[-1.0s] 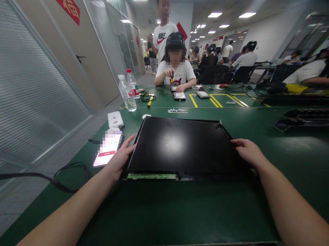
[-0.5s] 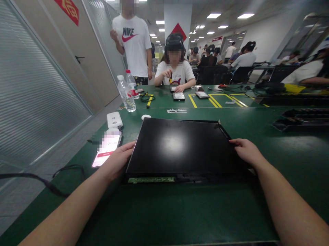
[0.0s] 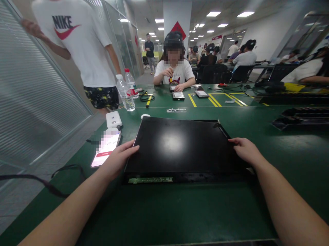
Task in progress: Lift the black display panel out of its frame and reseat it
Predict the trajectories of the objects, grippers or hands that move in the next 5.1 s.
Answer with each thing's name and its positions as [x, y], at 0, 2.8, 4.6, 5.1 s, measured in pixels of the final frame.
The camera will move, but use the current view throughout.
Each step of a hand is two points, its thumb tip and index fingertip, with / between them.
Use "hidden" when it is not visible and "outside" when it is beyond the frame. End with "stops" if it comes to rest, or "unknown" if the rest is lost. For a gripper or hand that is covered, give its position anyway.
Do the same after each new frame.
black display panel: [181, 144] hidden [253, 123] [211, 127]
left hand: [141, 147]/[144, 141] [144, 156]/[146, 146] [144, 154]/[147, 145] [131, 137]/[135, 131]

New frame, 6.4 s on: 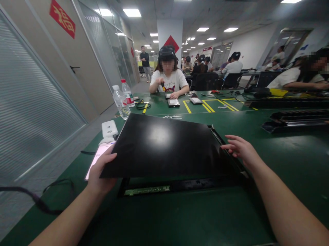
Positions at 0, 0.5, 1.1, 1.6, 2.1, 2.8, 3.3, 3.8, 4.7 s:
black display panel: [167, 146] [172, 149] [175, 148] [177, 149] stops
left hand: [119, 151]/[126, 138] [128, 155]/[132, 144] [132, 155]/[136, 145] [135, 155]/[139, 145] [136, 156]/[140, 145] [138, 157]/[141, 147] [139, 158]/[140, 144] [140, 159]/[141, 145] [136, 153]/[139, 145]
right hand: [226, 141]/[225, 137] [230, 140]/[229, 139] [231, 140]/[230, 141] [229, 140]/[228, 141] [227, 141]/[226, 144] [227, 144]/[226, 147] stops

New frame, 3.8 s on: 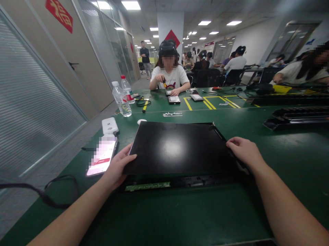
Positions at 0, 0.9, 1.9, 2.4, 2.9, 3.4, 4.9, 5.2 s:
left hand: [141, 155]/[141, 141] [137, 149]/[139, 141] [139, 158]/[138, 149] [139, 159]/[138, 151] [140, 159]/[139, 152] [139, 159]/[138, 152] [137, 181]/[146, 165] [136, 181]/[147, 166]

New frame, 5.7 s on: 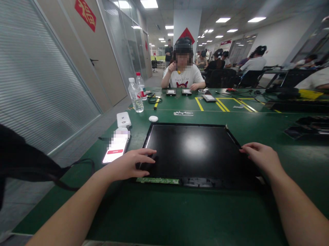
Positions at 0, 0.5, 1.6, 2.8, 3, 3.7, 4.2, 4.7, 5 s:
left hand: [146, 173]/[155, 165] [147, 152]/[149, 145] [144, 152]/[150, 147] [144, 150]/[146, 146] [144, 149]/[148, 147] [144, 145]/[144, 137] [148, 146]/[143, 137] [148, 145]/[148, 138] [148, 148]/[150, 140]

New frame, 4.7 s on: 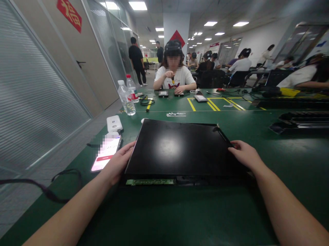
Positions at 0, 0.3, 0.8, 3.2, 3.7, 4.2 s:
black display panel: [182, 148] [182, 148] [182, 149] [231, 127] [261, 129] hidden
left hand: [139, 149]/[140, 142] [140, 152]/[142, 143] [139, 156]/[143, 147] [143, 156]/[145, 149] [141, 157]/[146, 151] [135, 158]/[144, 150]
right hand: [229, 147]/[229, 144] [229, 147]/[229, 144] [229, 147]/[229, 144] [263, 139]/[268, 136] [275, 142]/[292, 137] unknown

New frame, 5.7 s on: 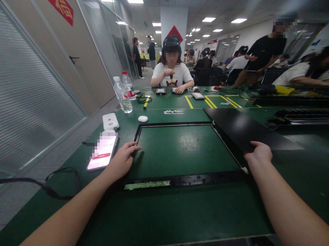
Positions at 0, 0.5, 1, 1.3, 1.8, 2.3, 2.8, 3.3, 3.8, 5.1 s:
black display panel: [246, 130] [247, 129] [245, 124] [233, 124] [206, 130] [186, 139] [169, 142] [168, 143] [172, 143] [179, 146]
left hand: [132, 157]/[142, 149] [132, 155]/[141, 149] [135, 151]/[141, 147] [135, 148]/[138, 142] [124, 138]/[127, 133] [123, 141]/[128, 134] [116, 140]/[121, 129] [119, 139]/[123, 128] [126, 141]/[132, 131] [137, 148]/[137, 137]
right hand: [248, 143]/[257, 142] [250, 141]/[257, 139] [254, 135]/[260, 134] [253, 134]/[258, 129] [256, 137]/[256, 133] [244, 138]/[246, 135] [224, 143]/[220, 138] [228, 141]/[228, 134] [229, 140]/[230, 135] [229, 142]/[227, 141]

